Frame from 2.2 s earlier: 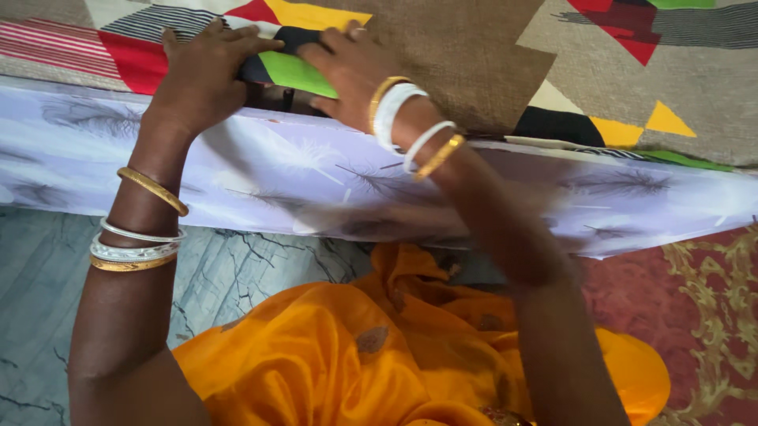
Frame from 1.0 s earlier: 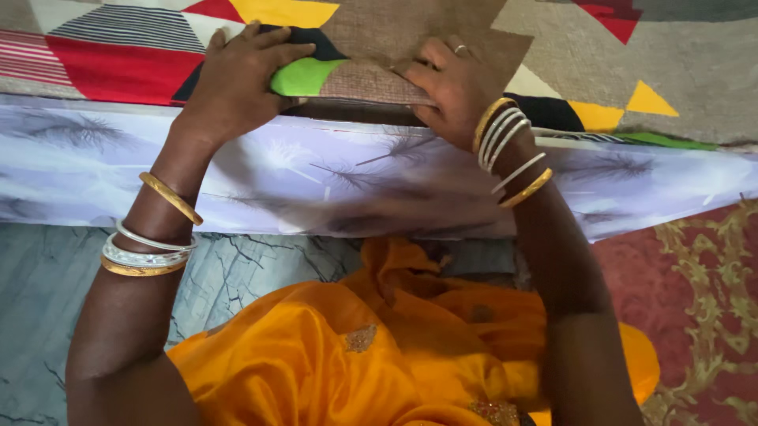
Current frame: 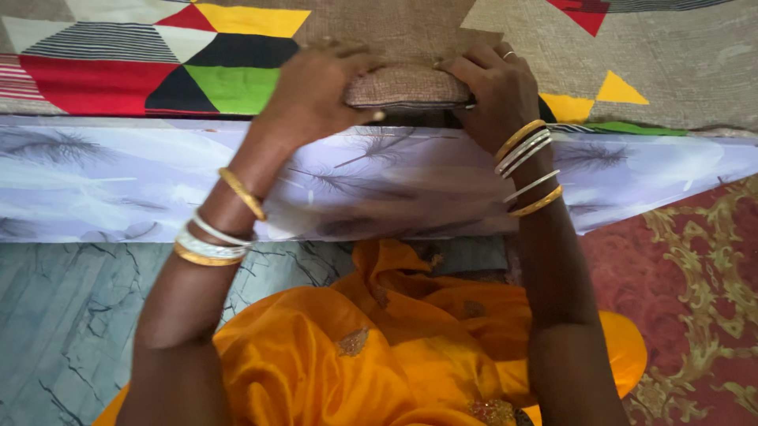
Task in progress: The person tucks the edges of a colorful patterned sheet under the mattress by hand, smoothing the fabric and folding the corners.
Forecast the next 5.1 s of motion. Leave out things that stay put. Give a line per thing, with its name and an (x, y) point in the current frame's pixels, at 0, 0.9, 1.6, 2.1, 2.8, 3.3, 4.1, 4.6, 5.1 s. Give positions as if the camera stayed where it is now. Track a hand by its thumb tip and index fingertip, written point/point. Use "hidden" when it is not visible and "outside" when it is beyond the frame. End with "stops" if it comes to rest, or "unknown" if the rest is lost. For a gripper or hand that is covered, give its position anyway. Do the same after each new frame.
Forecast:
colorful geometric patterned bedsheet: (391, 50) (407, 53) (428, 48) (436, 51) (445, 54) (441, 53) (425, 50) (437, 50) (446, 48)
left hand: (381, 121)/(382, 61) (429, 105)/(447, 58) (431, 94)/(467, 66) (484, 92)/(504, 74) (499, 91)/(541, 57) (504, 75)/(524, 56) (501, 79)/(524, 57) (533, 67)/(559, 38) (523, 67)/(557, 43)
right hand: (449, 94)/(442, 65) (492, 103)/(488, 70) (543, 104)/(526, 75) (535, 100)/(532, 70) (558, 96)/(568, 70) (632, 110)/(644, 75) (590, 112)/(609, 71) (643, 101)/(660, 108) (630, 121)/(669, 87)

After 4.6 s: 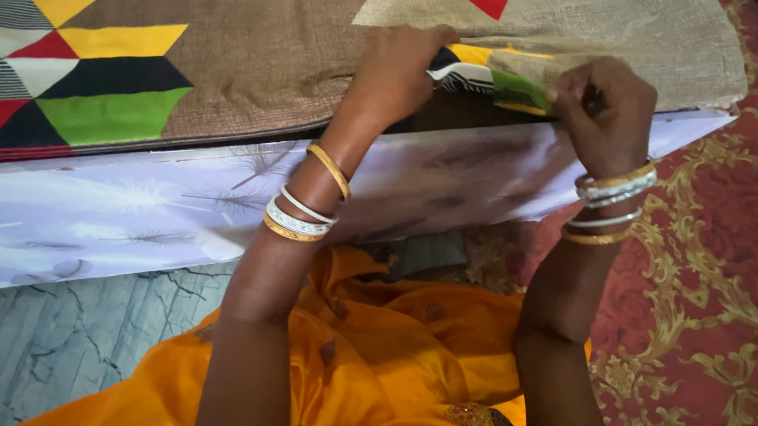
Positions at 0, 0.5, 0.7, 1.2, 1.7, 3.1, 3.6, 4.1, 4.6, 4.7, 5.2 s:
colorful geometric patterned bedsheet: (332, 57) (341, 54) (344, 55) (357, 52) (354, 54) (346, 65) (336, 60) (326, 61) (325, 71) stops
left hand: (436, 66)/(456, 33) (425, 67)/(454, 39) (426, 68)/(455, 38) (486, 122)/(500, 56) (451, 101)/(496, 74) (401, 112)/(398, 49) (388, 166)/(384, 74) (364, 168)/(381, 76) (302, 171)/(306, 81) (302, 173)/(305, 83) (270, 185)/(286, 84)
right hand: (546, 92)/(563, 98) (540, 113)/(572, 75) (548, 112)/(572, 60) (559, 90)/(568, 61) (566, 108)/(573, 68) (482, 104)/(491, 71) (446, 107)/(463, 50) (389, 134)/(416, 75) (384, 127)/(410, 73) (366, 128)/(389, 68) (325, 149)/(342, 87)

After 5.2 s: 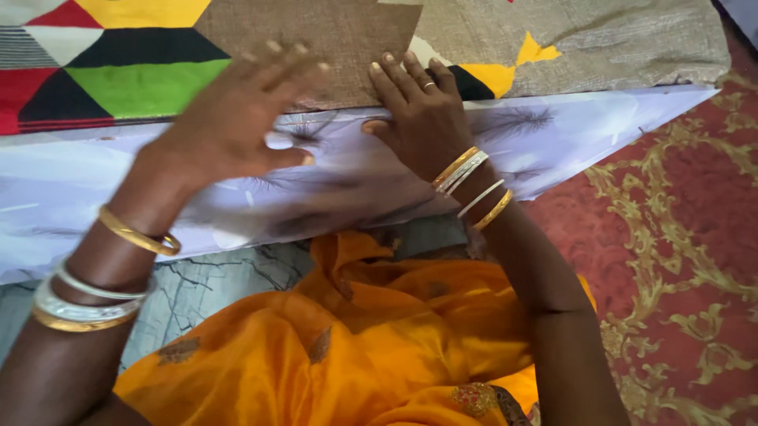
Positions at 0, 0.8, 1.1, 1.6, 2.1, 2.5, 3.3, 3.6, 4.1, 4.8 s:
colorful geometric patterned bedsheet: (361, 50) (310, 47) (294, 51) (301, 46) (300, 46) (292, 43) (302, 48) (302, 54) (319, 57) (349, 79)
left hand: (312, 164)/(328, 63) (267, 158)/(244, 67) (202, 156)/(158, 40) (170, 152)/(112, 56) (176, 154)/(126, 58) (199, 149)/(186, 81) (169, 154)/(142, 66) (125, 153)/(79, 60) (119, 150)/(69, 65) (135, 126)/(101, 107)
right hand: (361, 128)/(376, 66) (275, 137)/(291, 70) (281, 143)/(301, 77) (255, 137)/(264, 60) (222, 142)/(222, 81) (222, 143)/(230, 88) (222, 146)/(230, 88) (225, 145)/(233, 88) (223, 144)/(234, 100) (231, 138)/(241, 89)

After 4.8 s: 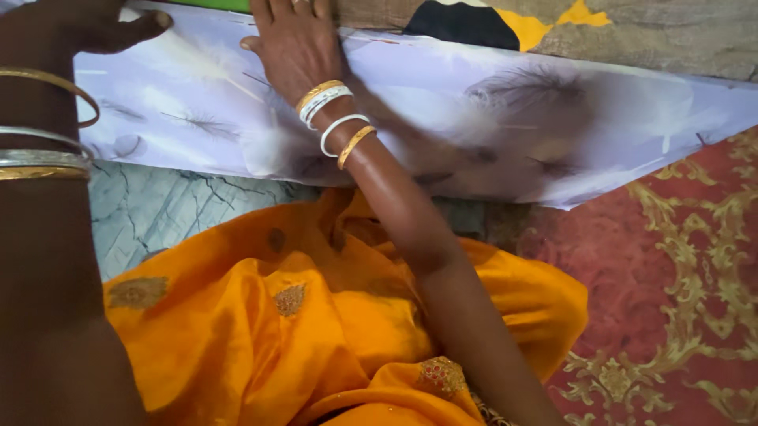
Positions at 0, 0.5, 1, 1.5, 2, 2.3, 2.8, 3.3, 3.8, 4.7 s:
colorful geometric patterned bedsheet: (379, 17) (372, 5) (341, 1) outside outside outside outside outside stops
left hand: (166, 24)/(142, 2) (170, 42)/(114, 12) (169, 42)/(120, 13) outside outside outside outside outside outside outside
right hand: (240, 43)/outside (249, 45)/(259, 9) (252, 57)/(263, 28) (239, 70)/(250, 41) (84, 0)/outside (89, 5)/outside (118, 4)/outside (199, 16)/outside (193, 10)/outside (268, 28)/outside

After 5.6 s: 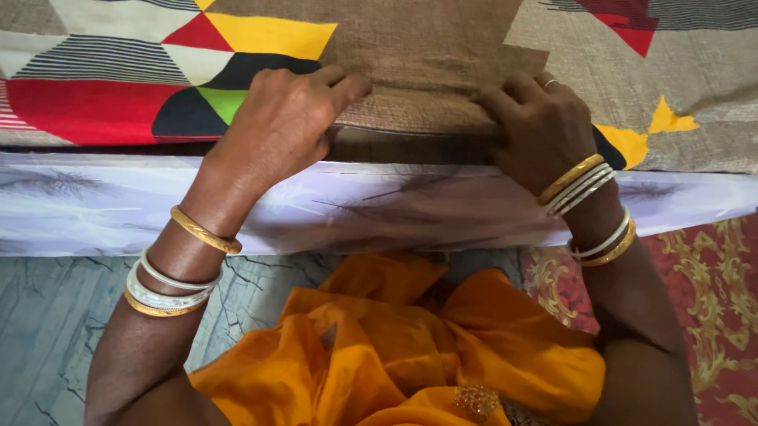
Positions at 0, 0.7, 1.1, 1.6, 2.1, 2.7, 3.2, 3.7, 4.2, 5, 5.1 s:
colorful geometric patterned bedsheet: (409, 71) (417, 67) (421, 69) (417, 71) (419, 76) (417, 73) (417, 75) (418, 73) (413, 74) (422, 73) (424, 73)
left hand: (320, 116)/(362, 85) (364, 112)/(404, 93) (366, 111)/(409, 89) (417, 123)/(462, 97) (412, 119)/(450, 104) (419, 115)/(468, 91) (417, 113)/(462, 98) (415, 124)/(444, 93) (400, 112)/(431, 100) (370, 115)/(403, 96) (369, 115)/(403, 95)
right hand: (493, 130)/(478, 95) (496, 142)/(493, 99) (586, 131)/(575, 98) (582, 135)/(572, 107) (593, 145)/(593, 102) (591, 136)/(590, 110) (610, 149)/(612, 99) (640, 126)/(633, 102) (656, 145)/(676, 101) (654, 157)/(663, 101) (642, 163)/(634, 107)

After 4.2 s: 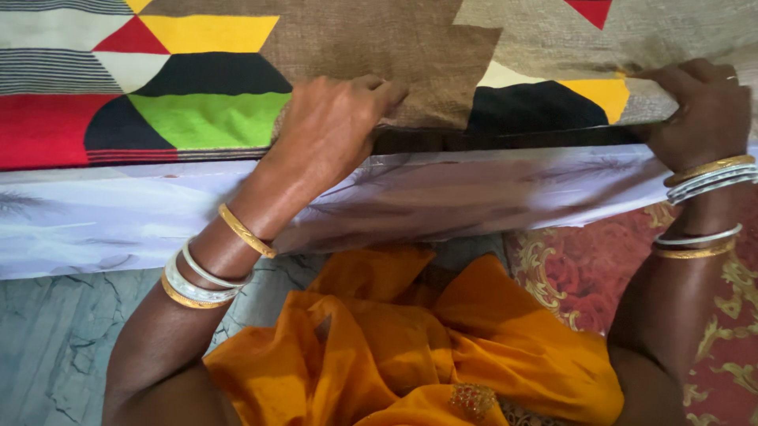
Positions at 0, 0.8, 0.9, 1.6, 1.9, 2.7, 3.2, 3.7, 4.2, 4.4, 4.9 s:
left hand: (359, 110)/(390, 95) (328, 115)/(361, 93) (327, 115)/(361, 92) (322, 120)/(355, 80) (325, 119)/(359, 81) (322, 122)/(354, 88) (323, 141)/(340, 83) (235, 130)/(280, 92) (245, 132)/(270, 80) (224, 139)/(241, 74) (159, 120)/(175, 92)
right hand: (626, 128)/(642, 82) (622, 141)/(627, 84) (611, 148)/(599, 91) (572, 151)/(576, 90) (653, 139)/(663, 81) (386, 146)/(378, 56) (362, 129)/(371, 94) (366, 142)/(367, 98) (314, 120)/(298, 82) (319, 113)/(299, 82) (301, 136)/(288, 84)

